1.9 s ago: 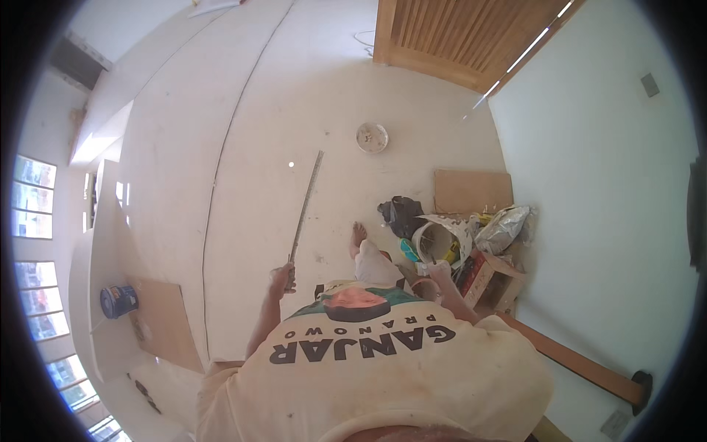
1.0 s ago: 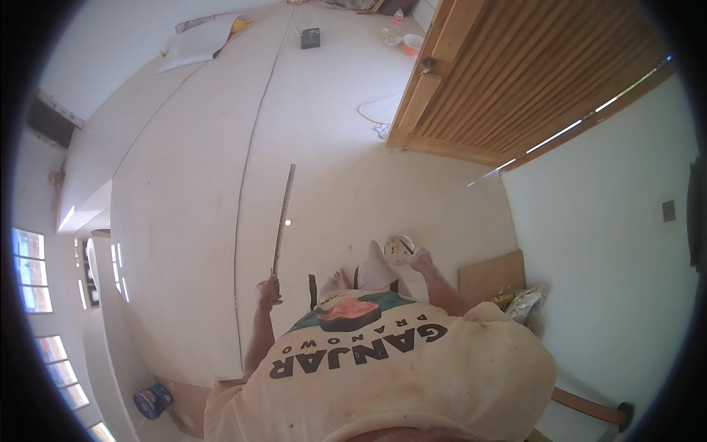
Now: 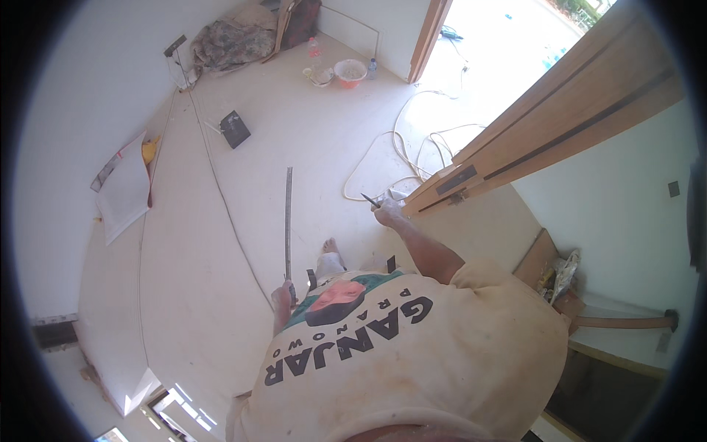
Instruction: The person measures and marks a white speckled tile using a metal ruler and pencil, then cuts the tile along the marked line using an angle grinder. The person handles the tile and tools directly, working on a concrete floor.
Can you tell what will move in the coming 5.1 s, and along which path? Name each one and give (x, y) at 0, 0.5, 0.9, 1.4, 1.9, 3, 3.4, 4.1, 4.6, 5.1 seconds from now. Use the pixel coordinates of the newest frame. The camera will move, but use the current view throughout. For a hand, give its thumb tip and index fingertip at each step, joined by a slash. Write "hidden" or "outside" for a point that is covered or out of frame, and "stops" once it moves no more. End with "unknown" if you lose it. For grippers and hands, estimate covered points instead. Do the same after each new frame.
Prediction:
tape measure: (289, 287) (287, 166) (324, 117) (387, 64) (430, 47) (450, 22) (453, 10) outside (425, 2) (404, 16)
dark marking pencil with white end: (370, 200) (409, 156) (441, 130) (470, 163) (498, 125) (501, 57) (476, 17) outside outside (401, 18)
left hand: (289, 280)/(292, 289) (290, 161)/(289, 171) (330, 110)/(326, 118) (395, 61)/(389, 68) (434, 44)/(430, 49) (450, 17)/(450, 23) (450, 5)/(452, 10) outside (418, 0)/(421, 6) (373, 35)/(370, 38)
right hand: (373, 211)/(373, 211) (406, 164)/(404, 162) (434, 132)/(432, 132) (459, 160)/(456, 166) (489, 124)/(489, 130) (500, 56)/(500, 62) (475, 17)/(476, 22) outside outside/(420, 3) (403, 17)/(403, 18)

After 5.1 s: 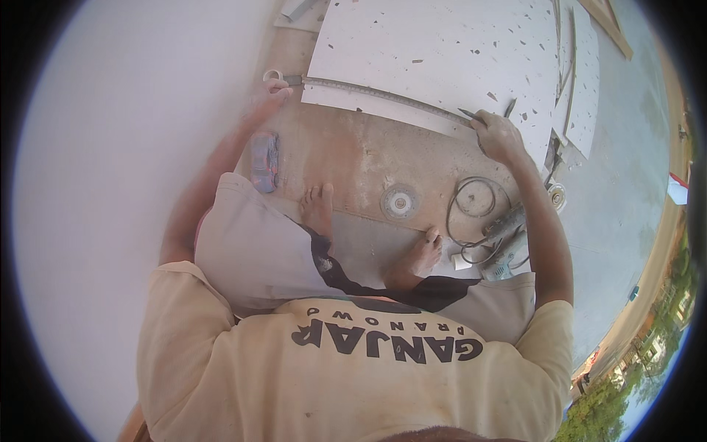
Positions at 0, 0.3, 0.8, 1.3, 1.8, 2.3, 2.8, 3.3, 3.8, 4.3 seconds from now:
tape measure: (482, 124) (485, 127) (494, 139) (504, 149) (505, 162) (507, 159) (507, 155) (513, 158) stops
dark marking pencil with white end: (471, 115) (471, 118) (480, 126) (501, 138) (538, 148) (508, 184) (511, 155) (502, 165) stops
left hand: (289, 90)/(287, 90) (299, 91)/(298, 82) (427, 107)/(428, 96) (478, 133)/(473, 127) (486, 139)/(484, 133) stops
right hand: (474, 120)/(477, 119) (478, 123)/(480, 121) (489, 135)/(489, 128) (501, 146)/(505, 138) (532, 149)/(538, 141) (510, 185)/(501, 163) (505, 159)/(500, 150) (490, 155)/(496, 153) stops

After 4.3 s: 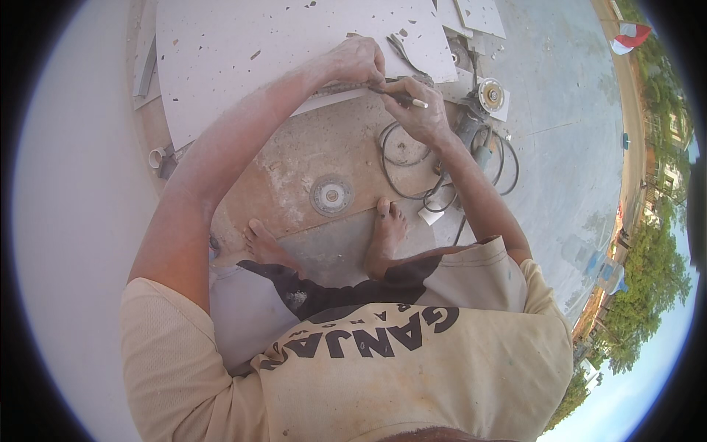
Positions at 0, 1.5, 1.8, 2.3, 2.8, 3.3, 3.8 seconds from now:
tape measure: (421, 82) (402, 81) outside outside outside outside outside
dark marking pencil with white end: (403, 98) (407, 93) (421, 3) outside outside outside outside
left hand: (377, 82)/(374, 78) (373, 82)/(364, 76) outside outside outside outside outside
right hand: (385, 99)/(391, 92) (393, 94)/(401, 61) (401, 7)/outside outside outside outside outside

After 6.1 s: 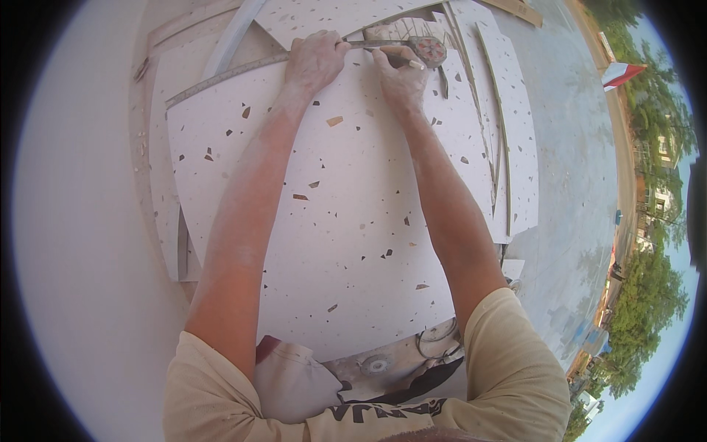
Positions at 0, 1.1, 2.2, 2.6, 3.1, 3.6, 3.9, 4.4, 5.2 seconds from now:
tape measure: (426, 51) (417, 48) (404, 47) (388, 114) (505, 256) (486, 320) (441, 332) (424, 353) hidden
dark marking pencil with white end: (400, 60) (393, 60) (412, 56) (405, 127) (513, 270) (490, 331) (445, 339) (427, 362) (423, 348)
long aluminium straightedge: (226, 50) (226, 50) (226, 50) (226, 50) (185, 174) (158, 94) (176, 104) (233, 136) (379, 255)
left hand: (347, 42)/(335, 44) (347, 43)/(336, 45) (347, 43)/(341, 47) (250, 92)/(232, 80) (192, 167)/(181, 159) (149, 166)/(136, 163) (111, 153)/(99, 161) (264, 185)/(248, 188) (406, 283)/(375, 279)
right hand: (375, 52)/(381, 52) (373, 54)/(379, 50) (387, 60)/(414, 30) (371, 132)/(405, 90) (493, 266)/(517, 241) (475, 328)/(496, 313) (431, 343)/(449, 322) (411, 362)/(419, 342) (408, 361)/(399, 342)

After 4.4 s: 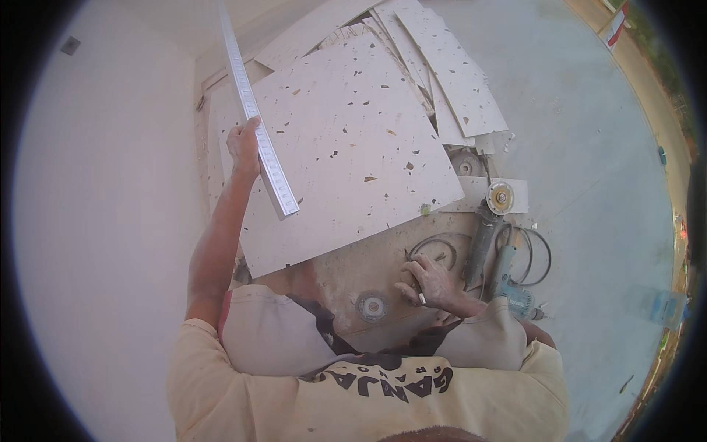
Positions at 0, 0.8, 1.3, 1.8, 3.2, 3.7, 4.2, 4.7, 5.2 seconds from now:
dark marking pencil with white end: (419, 294) (405, 267) (414, 269) stops
long aluminium straightedge: (250, 110) (340, 165) (351, 171) (352, 172) (356, 187) (351, 176) stops
left hand: (258, 121)/(254, 129) (362, 183)/(342, 187) (363, 186)/(341, 179) (345, 141)/(331, 125) (342, 142)/(327, 123) (344, 143)/(326, 121) stops
right hand: (399, 290)/(405, 266) (381, 271)/(379, 260) (390, 273)/(387, 260) stops

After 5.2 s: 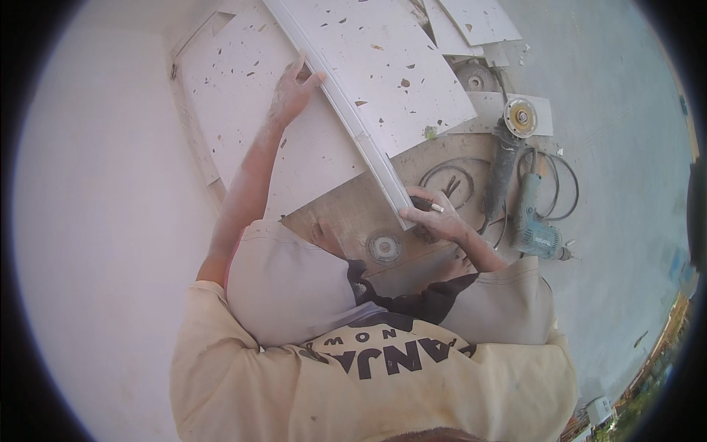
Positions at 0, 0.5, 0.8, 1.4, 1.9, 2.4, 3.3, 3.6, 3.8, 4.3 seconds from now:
dark marking pencil with white end: (429, 204) (436, 203) (452, 107) outside outside (301, 2) (384, 119) (403, 152) (409, 161) (394, 130)
long aluminium straightedge: (341, 107) (350, 112) (344, 100) (330, 77) (329, 72) (333, 82) (354, 115) (357, 117) (357, 115) (354, 111)
left hand: (324, 75)/(300, 52) (338, 89)/(304, 52) (338, 92)/(306, 52) (347, 99)/(311, 59) (345, 101)/(312, 58) (343, 99)/(310, 57) (339, 93)/(305, 53) stops
right hand: (402, 212)/(397, 199) (417, 205)/(415, 191) (430, 98)/(420, 84) outside outside (298, 4)/(300, 1) (383, 123)/(383, 117) (399, 158)/(401, 151) (404, 170)/(407, 161) (393, 135)/(396, 132)

